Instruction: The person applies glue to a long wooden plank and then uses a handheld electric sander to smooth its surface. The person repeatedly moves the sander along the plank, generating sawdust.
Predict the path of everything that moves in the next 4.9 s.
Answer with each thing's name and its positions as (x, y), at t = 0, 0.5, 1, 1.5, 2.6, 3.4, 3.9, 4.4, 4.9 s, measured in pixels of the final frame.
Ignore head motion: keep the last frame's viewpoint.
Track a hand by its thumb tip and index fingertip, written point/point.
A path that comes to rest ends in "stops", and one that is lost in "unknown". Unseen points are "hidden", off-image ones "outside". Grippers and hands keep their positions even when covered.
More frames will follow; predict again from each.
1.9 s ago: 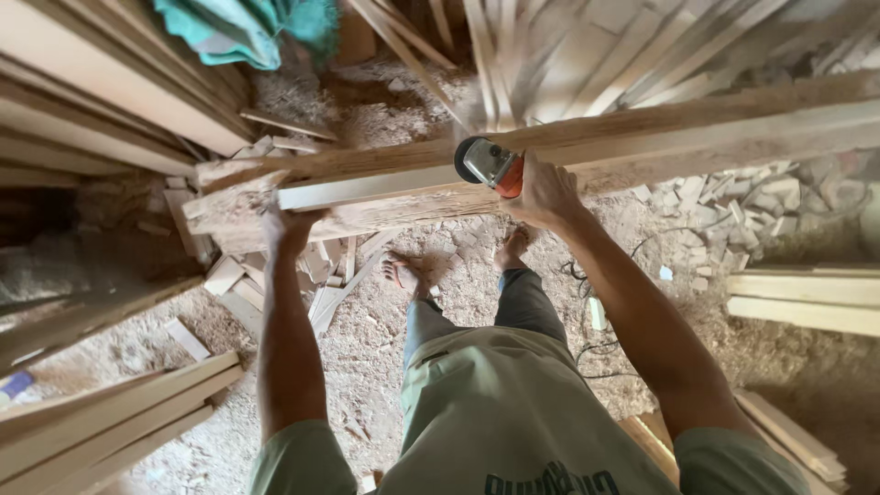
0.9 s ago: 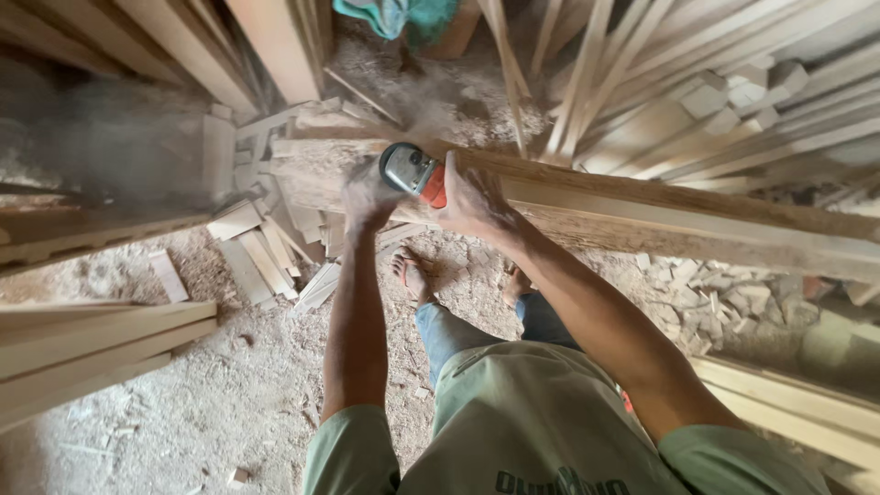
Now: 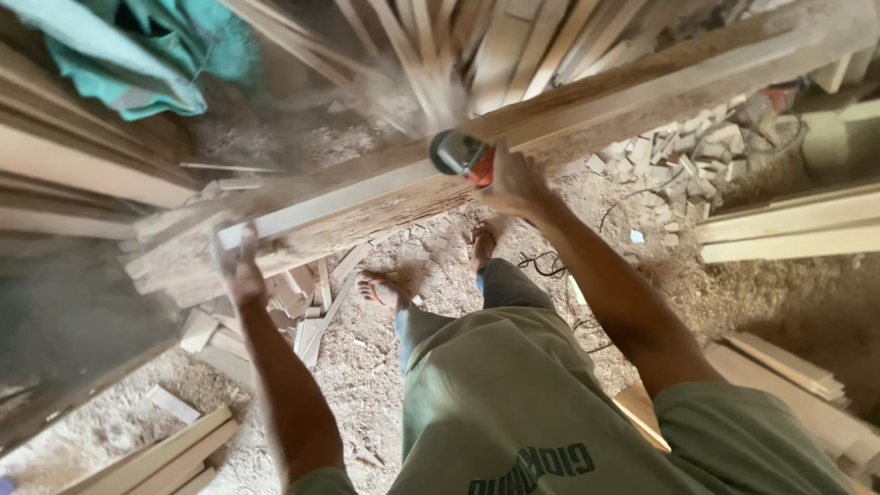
red and black corded disc sander: (476, 162) (680, 119) (688, 260) (703, 271) (779, 259) (778, 234) (674, 202) (700, 194) (669, 203)
long pale wooden plank: (550, 124) (549, 136) (572, 112) (587, 113) (624, 145) (579, 188) (724, 163) stops
left hand: (252, 234)/(227, 223) (251, 246)/(225, 241) (476, 161)/(464, 124) (535, 145)/(531, 89) (560, 185)/(559, 123) (576, 209)/(571, 176) (678, 219)/(666, 215) (726, 201)/(697, 204) (704, 207)/(673, 205)
right hand: (480, 196)/(497, 151) (655, 143)/(679, 123) (680, 248)/(688, 249) (702, 260)/(714, 264) (773, 243)/(785, 242) (766, 215)/(786, 212) (670, 224)/(692, 200) (695, 209)/(717, 195) (672, 214)/(687, 202)

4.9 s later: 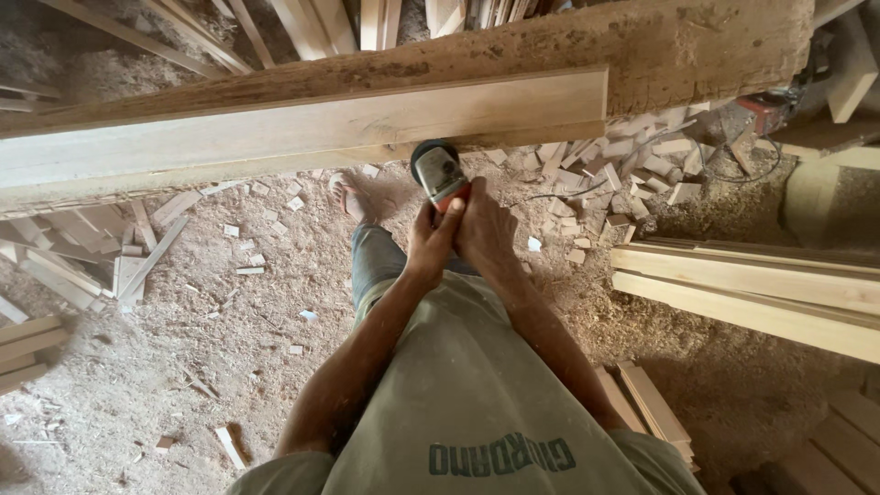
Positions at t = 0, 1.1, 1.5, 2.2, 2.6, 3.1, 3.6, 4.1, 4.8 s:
red and black corded disc sander: (447, 190) (546, 179) (523, 179) (528, 172) (539, 168) (470, 175) (494, 167) (486, 170) (561, 155)
left hand: (460, 202)/(454, 193) (560, 197)/(542, 198) (536, 197)/(518, 195) (541, 189)/(521, 187) (555, 184)/(535, 185) (468, 191)/(463, 188) (346, 117)/(311, 75) stops
right hand: (453, 203)/(474, 192) (533, 196)/(563, 187) (510, 199)/(544, 183) (513, 193)/(547, 176) (521, 185)/(558, 170) (466, 202)/(495, 172) (486, 189)/(515, 164) (479, 189)/(507, 157) (546, 176)/(580, 149)

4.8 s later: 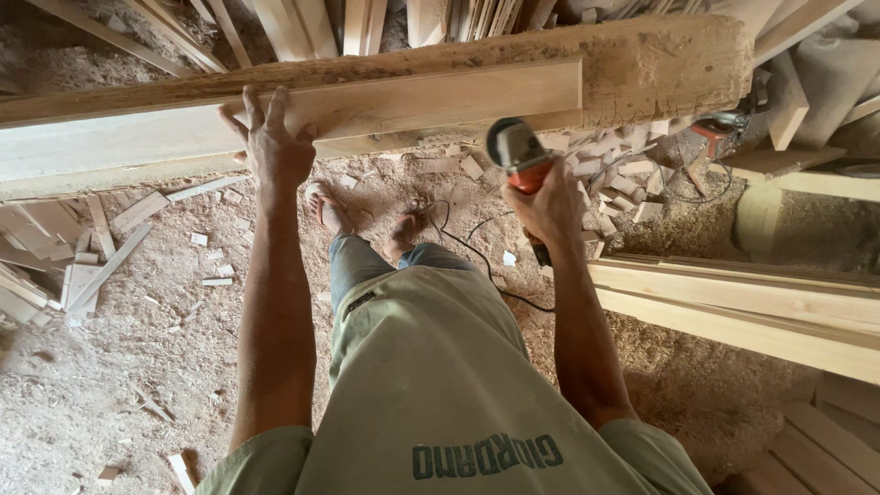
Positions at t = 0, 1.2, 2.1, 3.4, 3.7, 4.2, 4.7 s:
red and black corded disc sander: (525, 168) (653, 229) (631, 290) (570, 227) (568, 232) (549, 295) (576, 336)
left hand: (314, 132)/(283, 88) (374, 130)/(322, 101) (390, 157)/(426, 122) (245, 329)/(240, 328) (237, 306)/(245, 315) (239, 233)/(240, 249) (294, 194)/(268, 121)
right hand: (512, 187)/(542, 162) (635, 220)/(668, 215) (631, 273)/(640, 275) (562, 203)/(580, 198) (562, 201)/(565, 202) (551, 265)/(562, 262) (585, 314)/(616, 315)

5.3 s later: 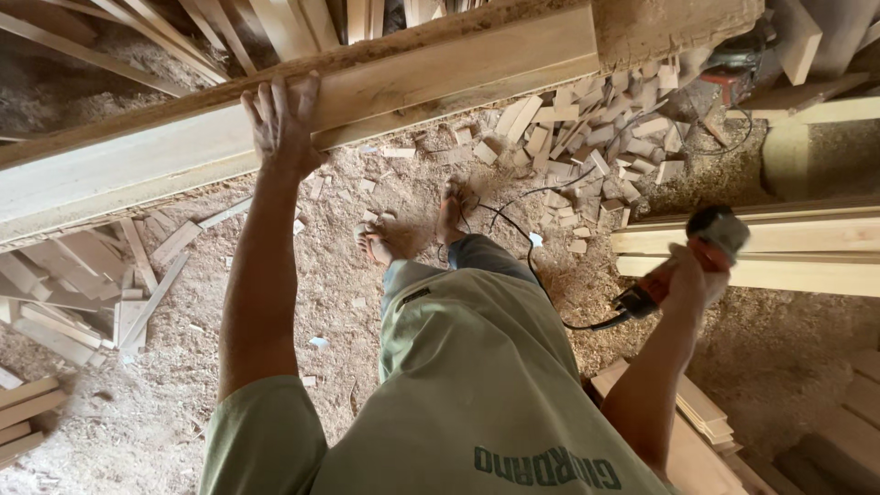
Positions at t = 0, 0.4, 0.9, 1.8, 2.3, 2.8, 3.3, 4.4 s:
red and black corded disc sander: (690, 258) (555, 162) (458, 139) (715, 125) (724, 211) (721, 225) (702, 245) (714, 230)
long pale wooden plank: (275, 133) (275, 133) (275, 133) (275, 133) (278, 132) (268, 117) (273, 113) (296, 117)
left hand: (334, 163)/(311, 73) (332, 161)/(277, 73) (326, 160)/(271, 76) (329, 169)/(283, 88) (332, 155)/(300, 89) (302, 143)/(298, 69) (311, 130)/(300, 65) (512, 101)/(489, 45)
right hand: (671, 248)/(699, 247) (542, 188)/(574, 159) (462, 163)/(477, 129) (685, 140)/(724, 122) (707, 205)/(721, 202) (711, 218)/(726, 214) (689, 237)/(708, 238) (696, 227)/(713, 224)

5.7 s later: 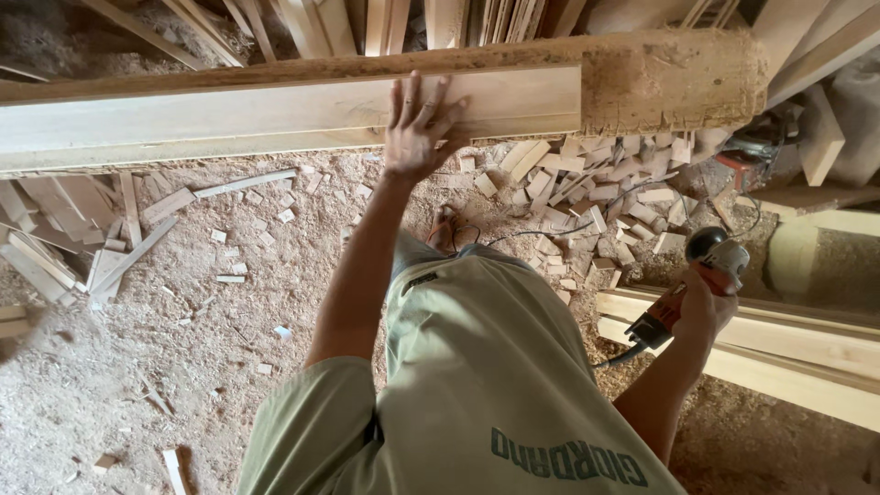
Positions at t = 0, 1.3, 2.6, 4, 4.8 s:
red and black corded disc sander: (697, 282) (496, 175) (490, 155) (284, 183) (346, 188)
left hand: (471, 145)/(468, 96) (200, 125)/(178, 94) (190, 111)/(175, 91) (85, 121)/(68, 96) (47, 117)/(44, 104)
right hand: (681, 273)/(699, 269) (482, 195)/(520, 168) (472, 175)/(515, 151) (287, 200)/(310, 166) (338, 212)/(369, 181)

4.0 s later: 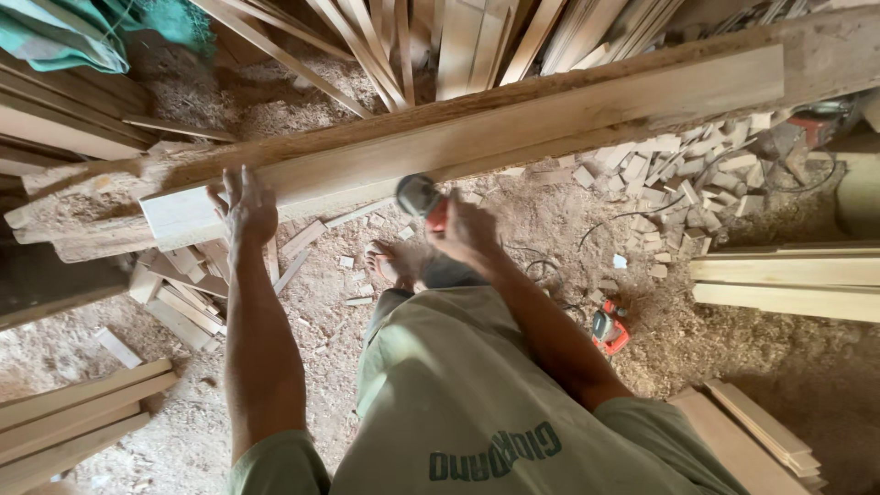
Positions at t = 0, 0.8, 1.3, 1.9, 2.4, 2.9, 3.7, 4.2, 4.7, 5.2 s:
red and black corded disc sander: (432, 209) (491, 206) (342, 244) (210, 258) (162, 273) (176, 257) (421, 223) (422, 214) (343, 223) (310, 245)
long pale wooden plank: (461, 144) (461, 144) (401, 161) (326, 158) (320, 139) (327, 143) (417, 148) (446, 141) (509, 202) (509, 202)
left hand: (266, 183)/(244, 163) (235, 185)/(225, 173) (186, 200)/(189, 191) (190, 186)/(181, 183) (194, 181)/(189, 173) (170, 185)/(164, 176) (201, 245)/(171, 183) (220, 247)/(190, 193) (365, 321)/(346, 278) (383, 278)/(349, 258)
right hand: (436, 225)/(454, 189) (486, 229)/(513, 195) (343, 265)/(364, 230) (211, 281)/(232, 244) (144, 286)/(146, 256) (185, 279)/(196, 244) (400, 234)/(438, 224) (402, 231)/(435, 214) (339, 249)/(361, 219) (312, 272)/(325, 238)

